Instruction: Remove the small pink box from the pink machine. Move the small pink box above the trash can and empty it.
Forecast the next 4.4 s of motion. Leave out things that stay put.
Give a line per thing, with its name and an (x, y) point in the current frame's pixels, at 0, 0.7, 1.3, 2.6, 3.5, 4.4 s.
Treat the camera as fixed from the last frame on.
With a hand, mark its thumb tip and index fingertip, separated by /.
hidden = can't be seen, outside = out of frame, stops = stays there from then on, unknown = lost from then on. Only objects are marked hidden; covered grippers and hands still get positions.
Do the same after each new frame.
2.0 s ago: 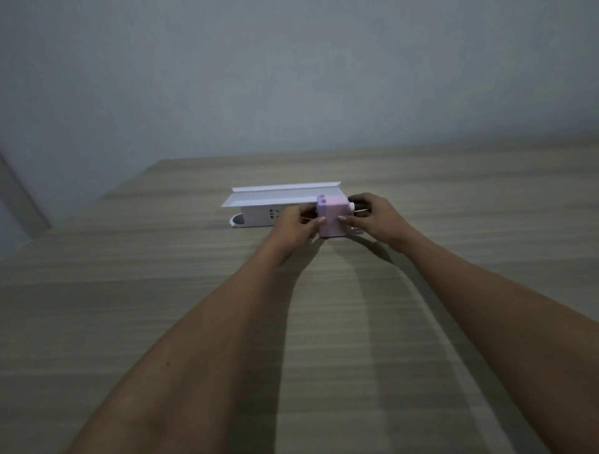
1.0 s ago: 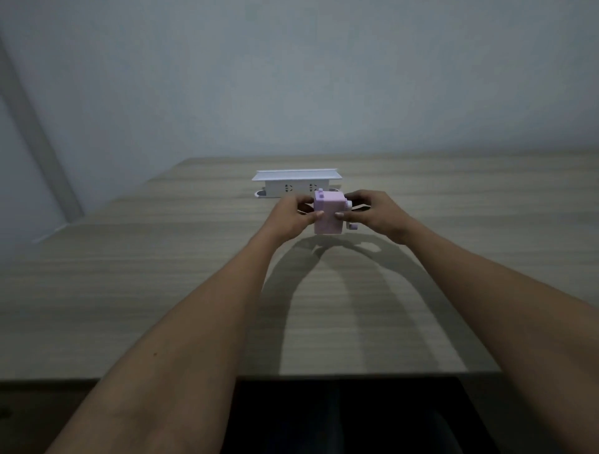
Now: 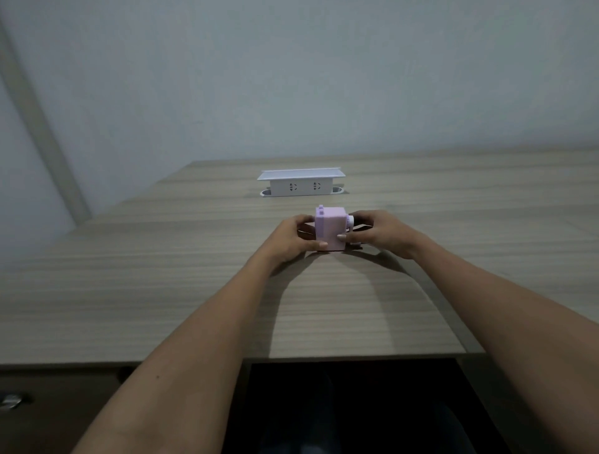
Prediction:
small translucent pink box: hidden (283, 226) (343, 157) outside outside outside
left hand: (325, 250)/(319, 224) (276, 239)/(266, 215) (338, 171)/(325, 147) outside outside outside
right hand: (344, 240)/(339, 226) (344, 229)/(343, 207) (355, 170)/(353, 155) outside outside outside

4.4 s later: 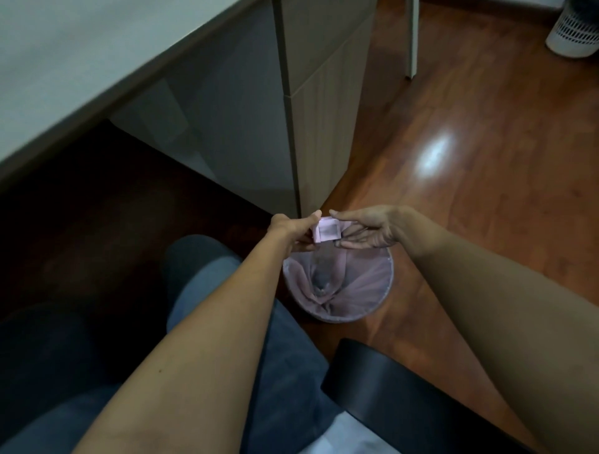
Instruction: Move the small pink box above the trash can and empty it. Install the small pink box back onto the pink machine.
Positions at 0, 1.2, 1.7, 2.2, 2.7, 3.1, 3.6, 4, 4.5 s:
small translucent pink box: (327, 230) (347, 84) outside outside hidden hidden outside outside hidden
left hand: (323, 214)/(315, 230) (346, 109)/(326, 74) outside outside unknown
right hand: (327, 217)/(335, 238) (362, 112)/(357, 83) outside outside unknown

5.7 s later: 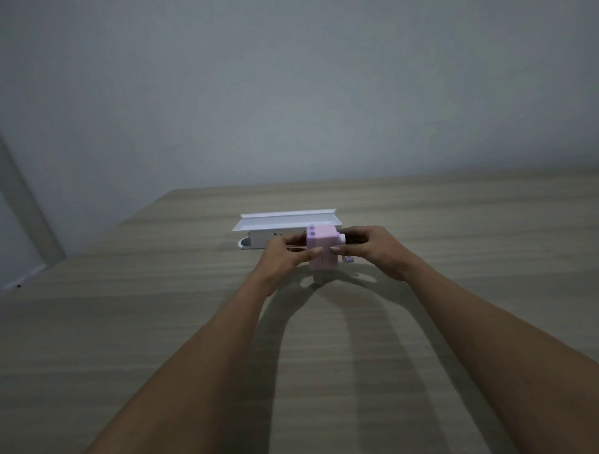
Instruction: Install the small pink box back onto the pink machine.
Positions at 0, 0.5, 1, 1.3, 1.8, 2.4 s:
left hand: (319, 252)/(313, 235) (320, 246)/(312, 237) (321, 243)/(313, 234) (311, 248)/(295, 239) (293, 297)/(275, 276) (293, 326)/(272, 310)
right hand: (336, 252)/(331, 233) (335, 245)/(331, 231) (335, 243)/(336, 232) (345, 236)/(358, 230) (356, 303)/(368, 294) (359, 320)/(367, 315)

